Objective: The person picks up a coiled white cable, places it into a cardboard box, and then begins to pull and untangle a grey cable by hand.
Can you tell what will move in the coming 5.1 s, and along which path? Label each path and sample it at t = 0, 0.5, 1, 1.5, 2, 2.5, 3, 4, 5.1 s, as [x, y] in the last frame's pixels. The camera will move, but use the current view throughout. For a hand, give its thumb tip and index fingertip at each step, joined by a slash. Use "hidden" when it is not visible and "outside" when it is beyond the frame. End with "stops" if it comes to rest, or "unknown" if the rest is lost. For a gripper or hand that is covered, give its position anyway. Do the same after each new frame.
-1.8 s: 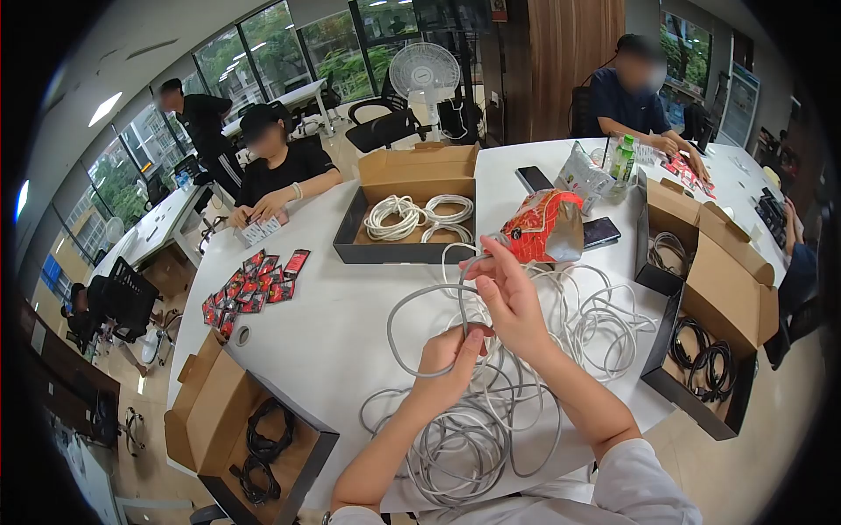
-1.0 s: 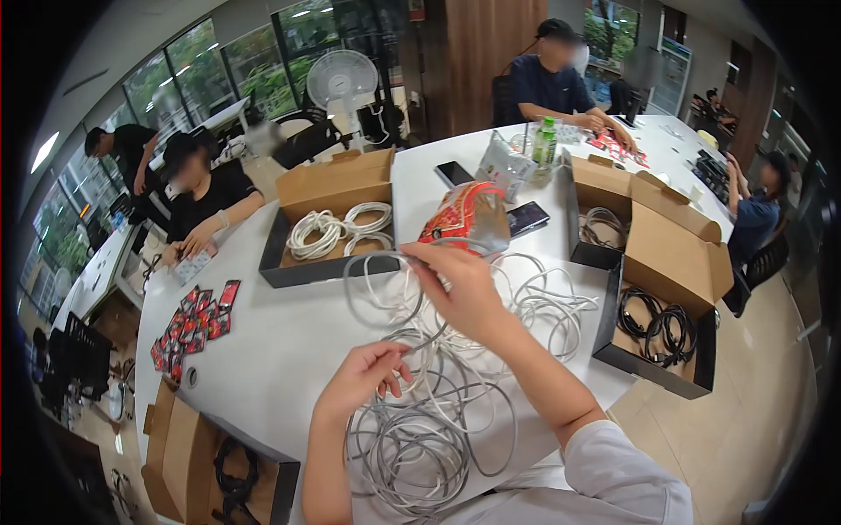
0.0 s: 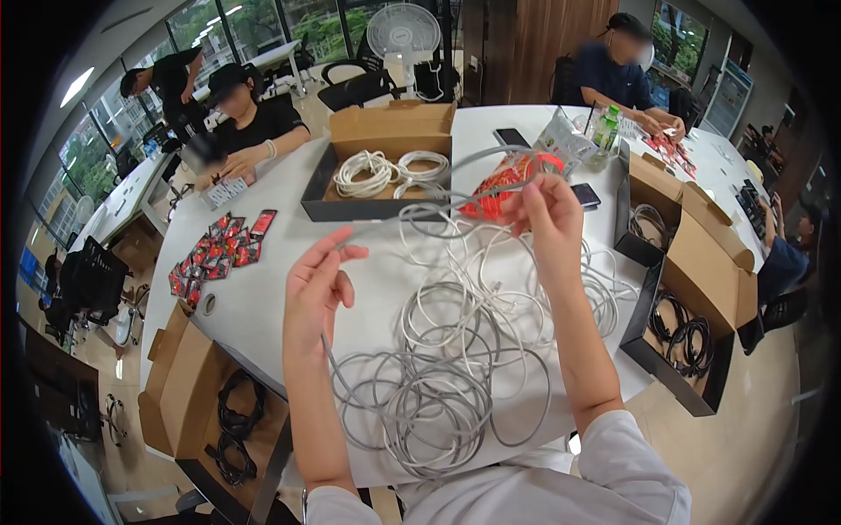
long grey cable: [434, 354] [415, 393] [420, 431] [439, 443] [445, 423] [444, 445] [449, 449] [462, 494] [495, 430]
tangled white cable: [467, 295] [467, 295] [467, 295] [467, 295] [467, 295] [467, 295] [467, 295] [467, 295] [479, 323]
left hand: [335, 253]/[347, 233] [267, 290]/[268, 235] [166, 381]/[161, 356] [177, 417]/[170, 409] [235, 428]/[232, 410] [469, 481]/[454, 468] [468, 490]/[460, 483] outside [488, 406]/[468, 386]
right hand: [526, 187]/[522, 184] [488, 413]/[472, 364] [539, 377]/[553, 369] [646, 309]/[640, 320] [663, 264]/[665, 252] [614, 347]/[625, 330] [494, 458]/[489, 432] [537, 333]/[529, 344] [595, 468]/[571, 481]

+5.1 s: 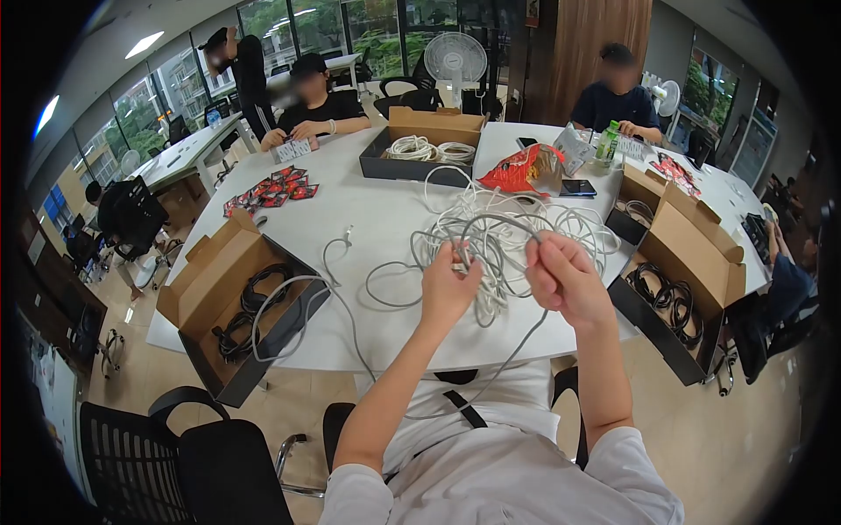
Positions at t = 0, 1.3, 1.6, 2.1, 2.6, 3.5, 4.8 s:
long grey cable: [480, 249] [465, 256] [480, 257] [462, 246] [474, 250] [498, 286] [504, 267]
tangled white cable: [484, 256] [463, 251] [483, 239] [460, 247] [448, 254] [479, 244] [466, 250]
left hand: [479, 266]/[465, 250] [395, 262]/[396, 250] [410, 269]/[411, 256] [385, 267]/[389, 247] [374, 259]/[379, 246] [509, 273]/[508, 270] [458, 268]/[439, 242]
right hand: [548, 238]/[534, 261] [626, 259]/[628, 238] [481, 284]/[475, 273] [552, 200]/[543, 209] [691, 188]/[682, 186] [588, 350]/[569, 316] [689, 126]/[683, 110]

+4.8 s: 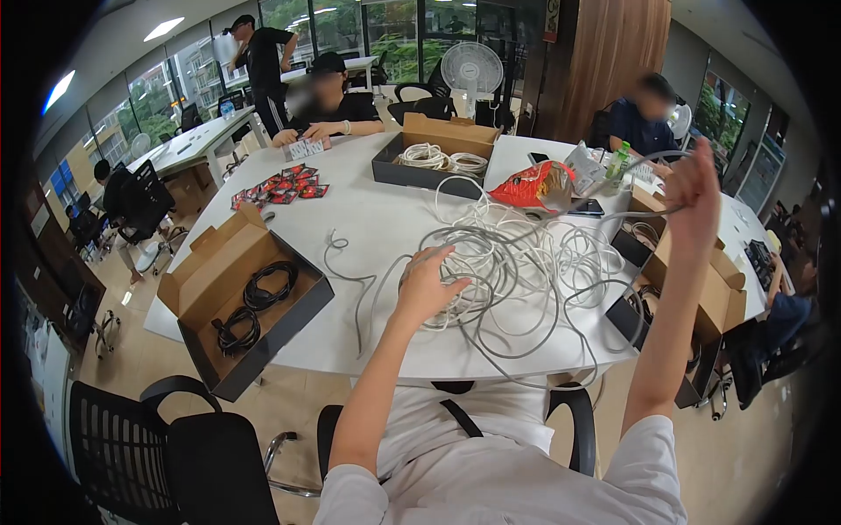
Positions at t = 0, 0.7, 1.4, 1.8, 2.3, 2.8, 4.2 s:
long grey cable: [513, 282] [527, 282] [512, 267] [516, 271] [532, 271] [534, 265] [531, 287]
tangled white cable: [476, 262] [487, 269] [494, 279] [495, 272] [487, 274] [486, 270] [498, 278]
left hand: [466, 279]/[448, 252] [492, 281]/[481, 254] [494, 180]/[498, 186] [502, 231]/[489, 198] [492, 243]/[466, 211] [487, 268]/[447, 225] [495, 239]/[491, 228]
right hand: [702, 155]/[698, 139] [724, 193]/[721, 177] [498, 233]/[499, 212] [515, 195]/[507, 180] [623, 149]/[605, 133] [728, 164]/[710, 129] [526, 201]/[522, 198]

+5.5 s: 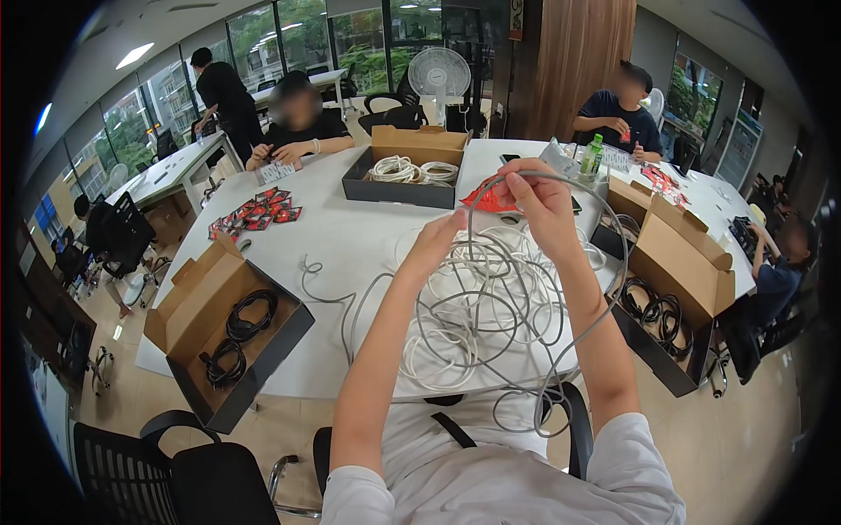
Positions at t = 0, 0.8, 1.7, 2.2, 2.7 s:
long grey cable: [499, 295] [505, 300] [498, 298] [489, 303] [520, 317]
tangled white cable: [467, 289] [468, 291] [464, 284] [450, 282] [459, 288]
left hand: [460, 209]/[468, 224] [457, 244]/[458, 249] [408, 233]/[395, 231] [378, 244]/[363, 245] [546, 266]/[540, 209]
right hand: [511, 177]/[501, 173] [583, 149]/[573, 144] [662, 138]/[653, 132] [747, 174]/[744, 173] [698, 155]/[689, 143]

